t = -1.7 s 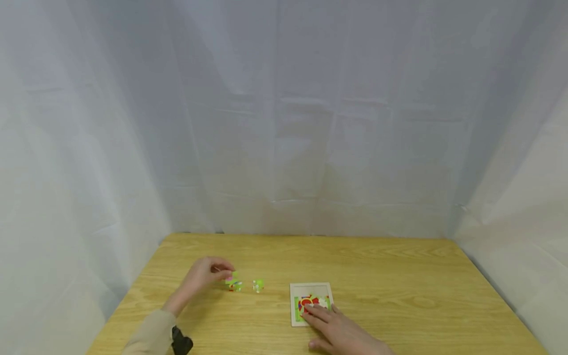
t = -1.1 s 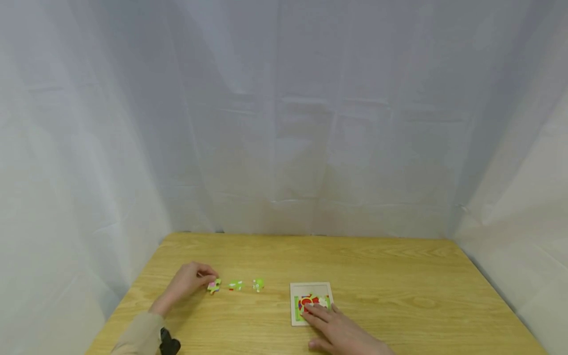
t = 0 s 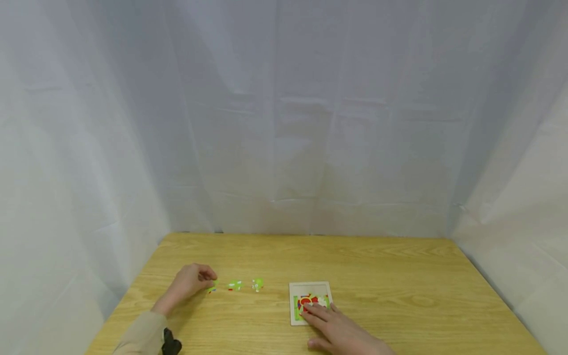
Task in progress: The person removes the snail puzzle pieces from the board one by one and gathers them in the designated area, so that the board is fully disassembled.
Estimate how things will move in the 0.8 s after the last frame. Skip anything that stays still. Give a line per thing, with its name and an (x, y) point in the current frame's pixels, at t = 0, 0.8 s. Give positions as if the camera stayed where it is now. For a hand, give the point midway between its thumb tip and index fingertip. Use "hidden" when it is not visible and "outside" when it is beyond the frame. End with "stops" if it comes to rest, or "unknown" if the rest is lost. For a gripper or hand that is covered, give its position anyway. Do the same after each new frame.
left hand: (210, 276) (214, 263)

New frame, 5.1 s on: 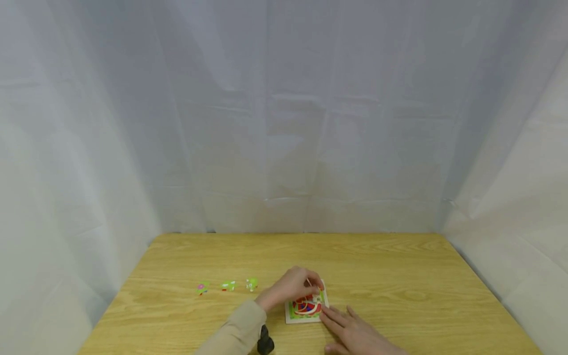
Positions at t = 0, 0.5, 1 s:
white and green puzzle piece with red tab: (317, 297) (311, 292) (297, 290)
left hand: (312, 286) (306, 278) (294, 277)

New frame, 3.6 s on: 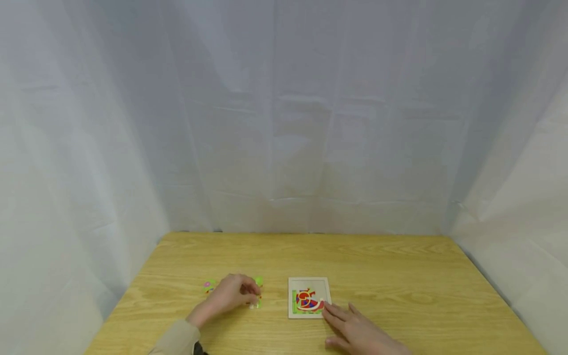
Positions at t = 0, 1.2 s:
left hand: (253, 291) (287, 265)

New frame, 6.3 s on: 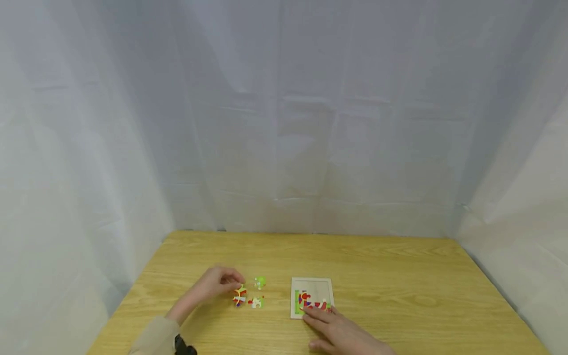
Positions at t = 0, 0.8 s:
left hand: (237, 280) (233, 293)

